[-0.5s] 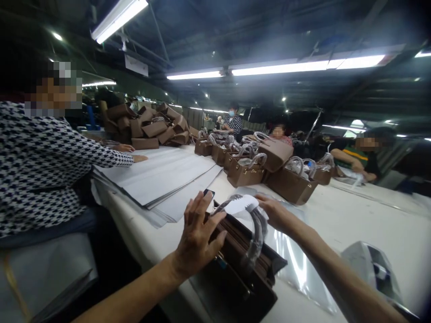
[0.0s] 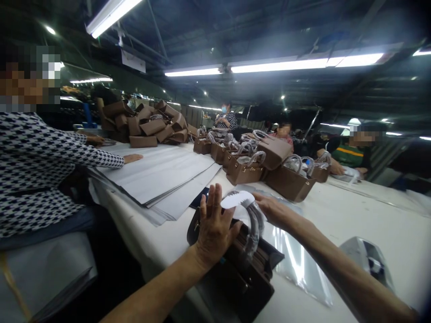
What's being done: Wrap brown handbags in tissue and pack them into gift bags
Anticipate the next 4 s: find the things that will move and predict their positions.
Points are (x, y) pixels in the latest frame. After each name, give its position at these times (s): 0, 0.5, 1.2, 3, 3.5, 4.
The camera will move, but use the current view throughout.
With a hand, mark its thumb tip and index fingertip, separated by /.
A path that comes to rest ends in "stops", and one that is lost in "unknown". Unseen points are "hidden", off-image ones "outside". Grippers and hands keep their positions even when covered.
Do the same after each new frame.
brown handbag: (236, 253) (236, 257) (225, 251) (287, 281) (293, 278) (271, 283)
white tissue wrap sheet: hidden hidden (224, 279) (327, 224) (345, 273) (300, 275)
left hand: (241, 221)/(238, 200) (244, 214)/(243, 210) outside (312, 267)/(307, 266) (377, 284)/(355, 279) (324, 305)/(339, 308)

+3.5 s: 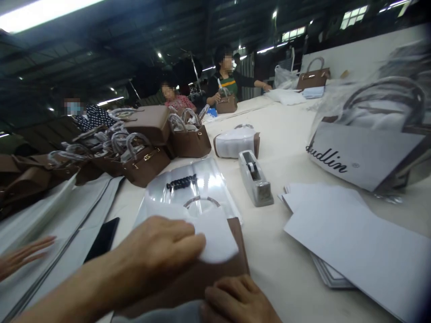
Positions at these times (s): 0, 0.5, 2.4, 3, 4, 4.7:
brown handbag: (195, 265) (172, 304) (163, 299) (168, 295) (168, 296) (175, 295)
white tissue wrap sheet: (205, 235) (182, 272) (186, 276) (188, 272) (190, 269) (192, 268)
piece of clear tape: hidden hidden hidden (214, 294) outside hidden
left hand: (202, 247)/(195, 252) (184, 313)/(199, 296) outside outside outside outside
right hand: (211, 307)/(206, 309) (225, 320)/(226, 313) unknown

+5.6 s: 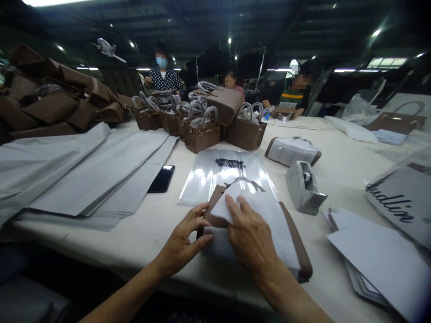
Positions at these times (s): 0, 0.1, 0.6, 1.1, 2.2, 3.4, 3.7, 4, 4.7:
brown handbag: (256, 229) (257, 228) (254, 230) (255, 232) hidden (243, 222) (247, 222) (252, 228) (254, 229)
white tissue wrap sheet: (259, 223) (260, 222) (256, 224) (255, 228) hidden (246, 221) (250, 221) (252, 226) (251, 227)
piece of clear tape: hidden hidden hidden hidden (317, 183) (209, 237) (208, 236) (212, 245) hidden
left hand: (207, 233)/(212, 229) (210, 231)/(213, 230) (214, 221)/(213, 227) (207, 218)/(209, 206) unknown
right hand: (235, 221)/(227, 198) (236, 221)/(226, 199) (234, 238)/(214, 222) (215, 248)/(209, 234) (324, 182)/(325, 184) (214, 234)/(213, 244) (214, 230)/(213, 240) (222, 241)/(229, 236) (239, 270)/(227, 260)

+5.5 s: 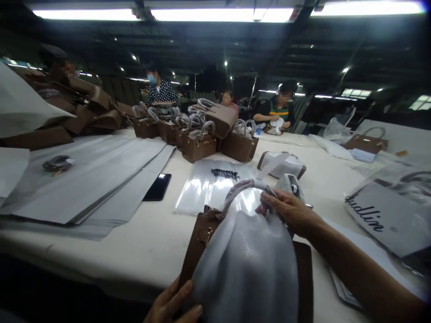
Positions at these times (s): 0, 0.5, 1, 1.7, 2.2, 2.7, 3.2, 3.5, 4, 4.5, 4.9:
brown handbag: (248, 265) (222, 232) (220, 255) (220, 225) stops
white tissue wrap sheet: (248, 265) (222, 232) (222, 253) (220, 222) stops
clear plastic gift bag: (214, 184) (214, 184) (214, 184) (214, 184) (222, 188) stops
left hand: (182, 316)/(199, 312) (156, 233)/(171, 221) (176, 227)/(179, 212) (185, 195)/(185, 196) (218, 203)/(221, 197) (208, 189)/(208, 193) (200, 195)/(198, 197) (193, 187)/(195, 188) (191, 200)/(191, 204) (218, 194)/(217, 191) (218, 195)/(217, 197)
right hand: (261, 194)/(263, 207) (230, 315)/(224, 313) (261, 265)/(267, 236) (236, 210)/(234, 201) (230, 198)/(232, 202) (242, 194)/(240, 196) (248, 197)/(248, 200) (264, 193)/(260, 192) (254, 207)/(253, 210) (245, 196)/(249, 200) (248, 201)/(254, 204)

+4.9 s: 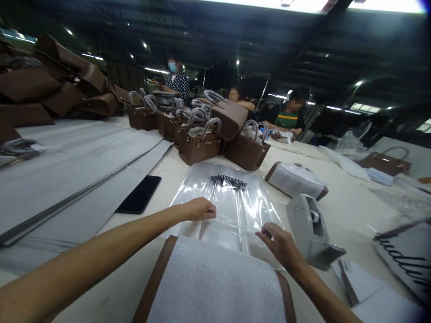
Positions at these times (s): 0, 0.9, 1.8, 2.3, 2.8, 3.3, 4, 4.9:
clear plastic gift bag: (226, 205) (222, 205) (220, 207) (226, 208) (232, 211) (231, 211) (231, 208) (230, 206)
left hand: (217, 218)/(215, 219) (218, 223)/(215, 223) (230, 191)/(233, 193) (242, 207)/(240, 207) (239, 209)/(236, 207) (234, 209)/(234, 204) (236, 206)/(234, 200) (230, 205)/(229, 199)
right hand: (257, 231)/(264, 237) (256, 231)/(257, 230) (228, 216)/(228, 211) (239, 222)/(236, 212) outside outside outside outside

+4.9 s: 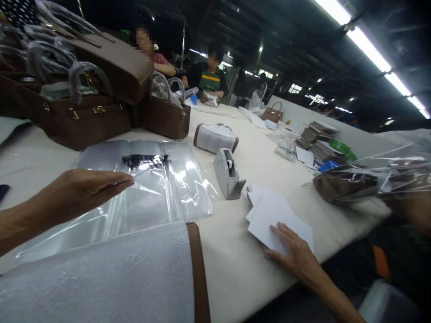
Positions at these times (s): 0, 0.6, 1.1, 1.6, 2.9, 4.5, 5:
clear plastic gift bag: (135, 188) (141, 189) (131, 195) (118, 203) (128, 192) (130, 193) hidden
brown and white cardboard insert: (279, 226) (287, 220) hidden hidden (140, 182) (136, 160) (136, 160)
right hand: (270, 249)/(272, 228) (282, 242)/(274, 233) unknown

